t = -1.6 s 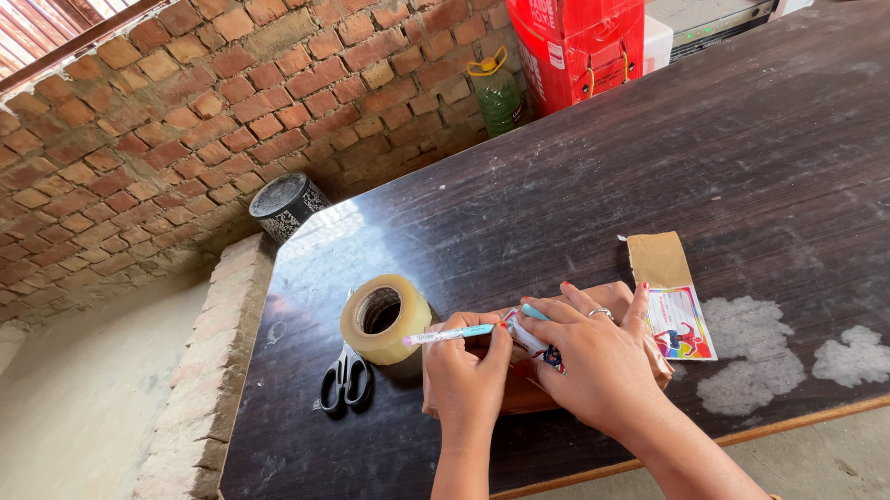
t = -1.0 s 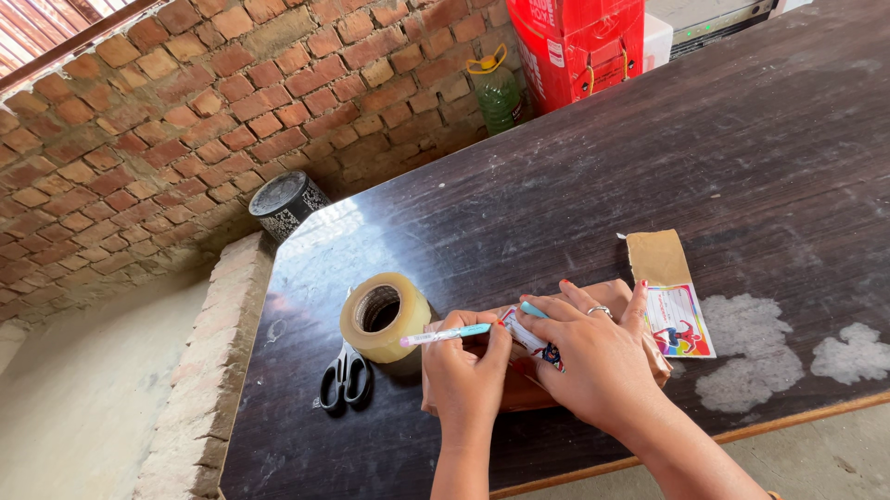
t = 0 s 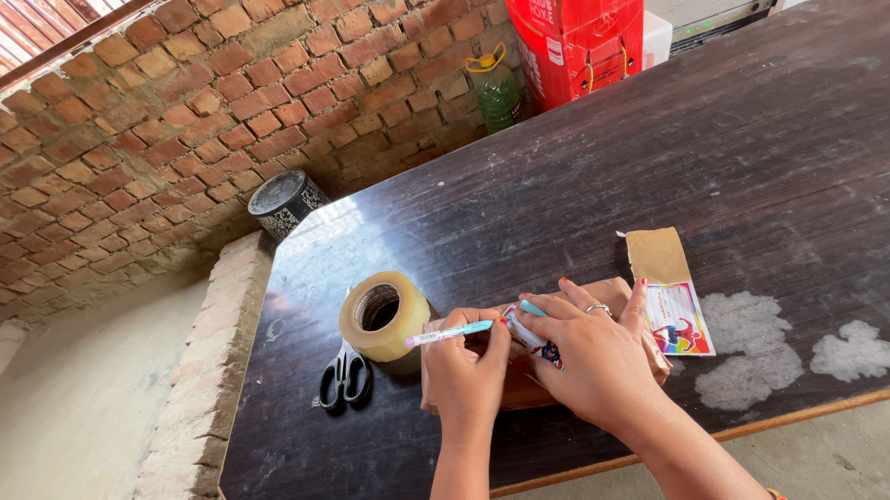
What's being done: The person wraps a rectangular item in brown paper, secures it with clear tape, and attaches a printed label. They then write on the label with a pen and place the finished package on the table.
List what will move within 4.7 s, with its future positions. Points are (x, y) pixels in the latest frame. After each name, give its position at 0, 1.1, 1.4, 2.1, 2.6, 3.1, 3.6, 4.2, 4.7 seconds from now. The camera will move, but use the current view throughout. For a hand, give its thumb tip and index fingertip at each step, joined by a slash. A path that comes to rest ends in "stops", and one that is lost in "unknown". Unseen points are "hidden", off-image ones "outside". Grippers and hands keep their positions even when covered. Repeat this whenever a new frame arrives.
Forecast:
light blue pen cap: (531, 308) (531, 309) (538, 300) (553, 290) stops
left hand: (501, 321)/(496, 324) (506, 325)/(500, 330) (505, 324)/(498, 327) (504, 325)/(499, 327) (503, 323)/(498, 325) (513, 328)/(505, 330) stops
right hand: (540, 359)/(516, 313) (544, 363)/(516, 315) (543, 361)/(522, 303) (542, 365)/(540, 293) stops

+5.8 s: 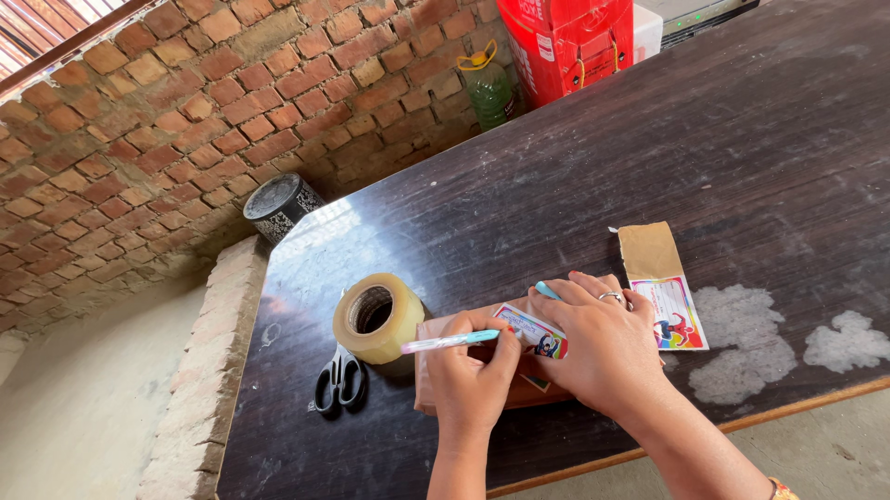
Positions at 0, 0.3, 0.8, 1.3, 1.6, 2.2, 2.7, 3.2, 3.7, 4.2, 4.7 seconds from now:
pink and light blue pen: (453, 340) (449, 340) (454, 340) (456, 340) (454, 340) (457, 341) (440, 339) (436, 339) (431, 329) (442, 328) (441, 329)
left hand: (511, 331)/(507, 329) (507, 328)/(501, 327) (513, 332)/(508, 332) (514, 331)/(509, 330) (513, 332)/(507, 331) (517, 333)/(510, 331) (499, 323)/(496, 324) (496, 320)/(490, 323) (490, 320)/(484, 319) (506, 327)/(501, 328) (503, 324)/(499, 327)

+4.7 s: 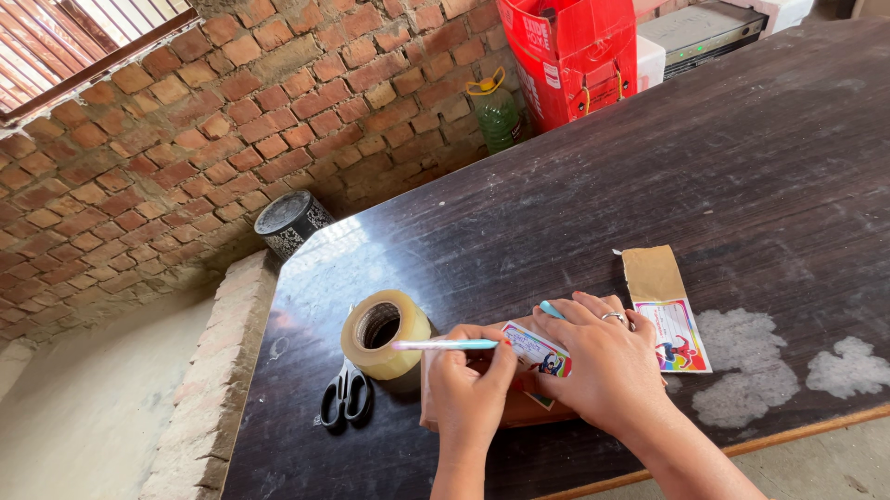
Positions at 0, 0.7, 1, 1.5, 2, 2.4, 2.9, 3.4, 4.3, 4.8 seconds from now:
pink and light blue pen: (446, 344) (452, 343) (446, 342) (449, 342) (426, 342) (439, 337) (448, 333) (450, 322) (458, 326) (472, 334)
left hand: (508, 341)/(504, 345) (512, 344)/(507, 344) (508, 341)/(502, 343) (509, 343)/(500, 347) (486, 323)/(487, 325) (484, 322)/(483, 316) (478, 321)/(471, 312) (471, 321)/(465, 306) (476, 323)/(469, 314) (485, 330)/(482, 322)
right hand: (540, 381)/(536, 310) (543, 377)/(535, 309) (538, 377)/(535, 307) (538, 377)/(536, 304) (552, 330)/(527, 309) (554, 314)/(538, 298) (558, 318)/(538, 302) (569, 309)/(538, 302) (558, 313)/(534, 302) (553, 317)/(533, 308)

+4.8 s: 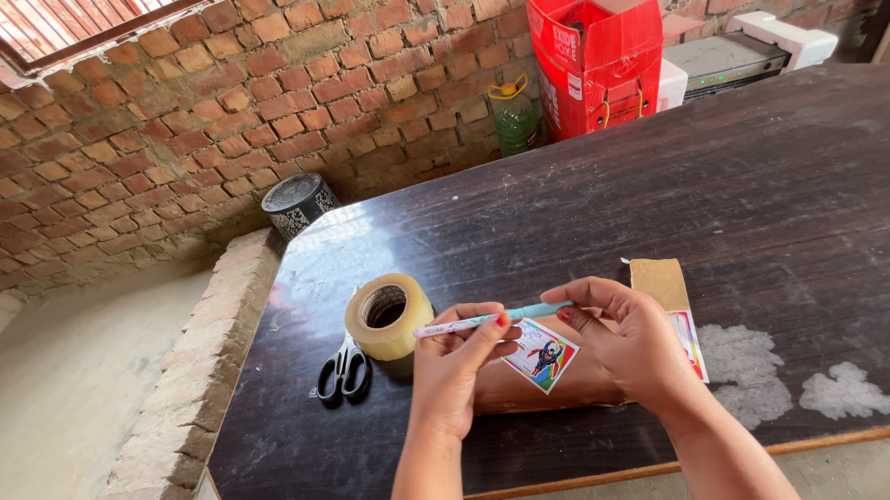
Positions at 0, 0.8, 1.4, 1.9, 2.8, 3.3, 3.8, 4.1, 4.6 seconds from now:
pink and light blue pen: (484, 319) (502, 316) (515, 314) (541, 308) (558, 293) (477, 287) (367, 392) (364, 410) (360, 394)
light blue pen cap: (551, 308) (560, 298) (571, 299) (586, 288) (582, 256) (492, 244) (372, 346) (369, 379) (355, 362)
backing strip with colorful sticker: (669, 303) (669, 303) (669, 303) (669, 303) (689, 312) (606, 270) (310, 418) (292, 432) (311, 402)
left hand: (500, 316)/(496, 309) (488, 315)/(497, 307) (503, 320)/(508, 311) (526, 317)/(528, 305) (533, 321)/(546, 309) (463, 315)/(478, 300) (366, 423)/(378, 421) (357, 440)/(365, 434) (372, 415)/(364, 408)
right hand: (565, 313)/(545, 302) (575, 300)/(560, 285) (582, 300)/(576, 291) (601, 283)/(582, 270) (680, 316)/(695, 309) (630, 258)/(658, 236) (415, 390)/(407, 369) (388, 427)/(386, 392) (405, 403)/(403, 365)

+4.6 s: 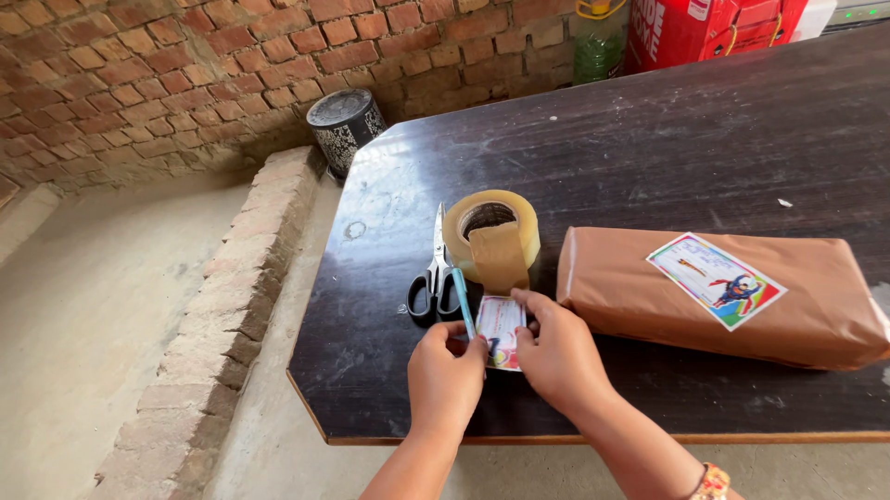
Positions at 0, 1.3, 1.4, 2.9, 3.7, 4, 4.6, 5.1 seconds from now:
pink and light blue pen: (467, 317) (482, 326) (486, 327) (457, 388) hidden hidden (480, 319) (476, 320)
light blue pen cap: (460, 283) (490, 293) (493, 296) hidden hidden hidden (486, 295) (477, 293)
backing strip with colorful sticker: (501, 303) (513, 341) (514, 342) (501, 338) (516, 340) stops
left hand: (479, 340)/(466, 333) (485, 352)/(466, 331) (493, 349)/(471, 338) (501, 324)/(501, 282) (503, 309)/(506, 311) (488, 320)/(490, 306) (485, 338)/(476, 311) (484, 333)/(476, 315)
right hand: (519, 331)/(516, 291) (505, 388)/(517, 328) (508, 390)/(518, 334) (524, 336)/(528, 308) (540, 321)/(548, 300) (538, 319)/(536, 310) (536, 321)/(522, 291) (522, 343)/(512, 311)

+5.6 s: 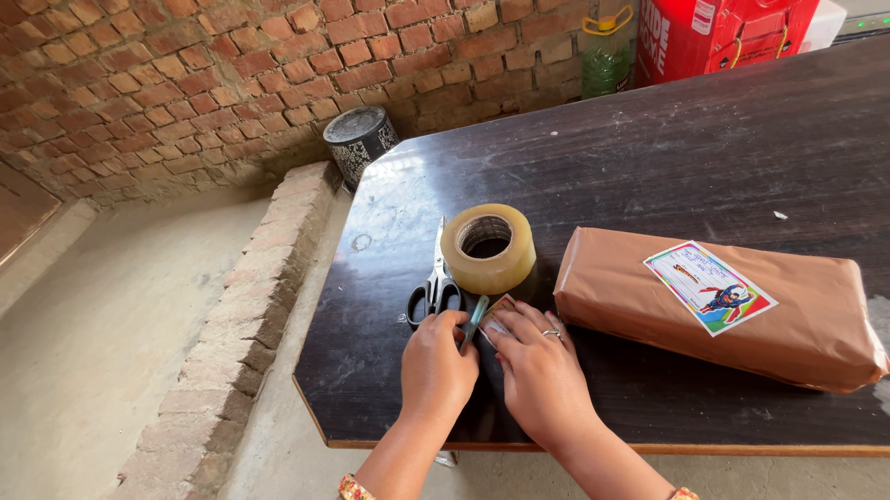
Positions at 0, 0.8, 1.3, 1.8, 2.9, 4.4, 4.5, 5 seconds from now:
pink and light blue pen: (469, 333) (461, 315) (499, 308) (514, 302) stops
light blue pen cap: (480, 308) (481, 300) (528, 298) (539, 293) (566, 292) (656, 300) stops
brown paper package with label: (718, 306) (718, 306) (718, 306) (718, 306) (698, 274) (743, 188) (745, 187) (729, 219)
backing strip with colorful sticker: (495, 322) (480, 328) (496, 328) (506, 325) (538, 326) stops
left hand: (468, 345)/(463, 324) (450, 328)/(459, 308) (482, 310)/(495, 299) (504, 308)/(515, 293) (491, 307)/(501, 296) (617, 259)/(568, 222) (615, 260)/(566, 223) (588, 265)/(555, 231)
right hand: (501, 353)/(483, 321) (525, 347)/(493, 330) (517, 362)/(511, 346) (520, 352)/(517, 336) (796, 260)/(804, 252) outside outside (884, 217)/outside

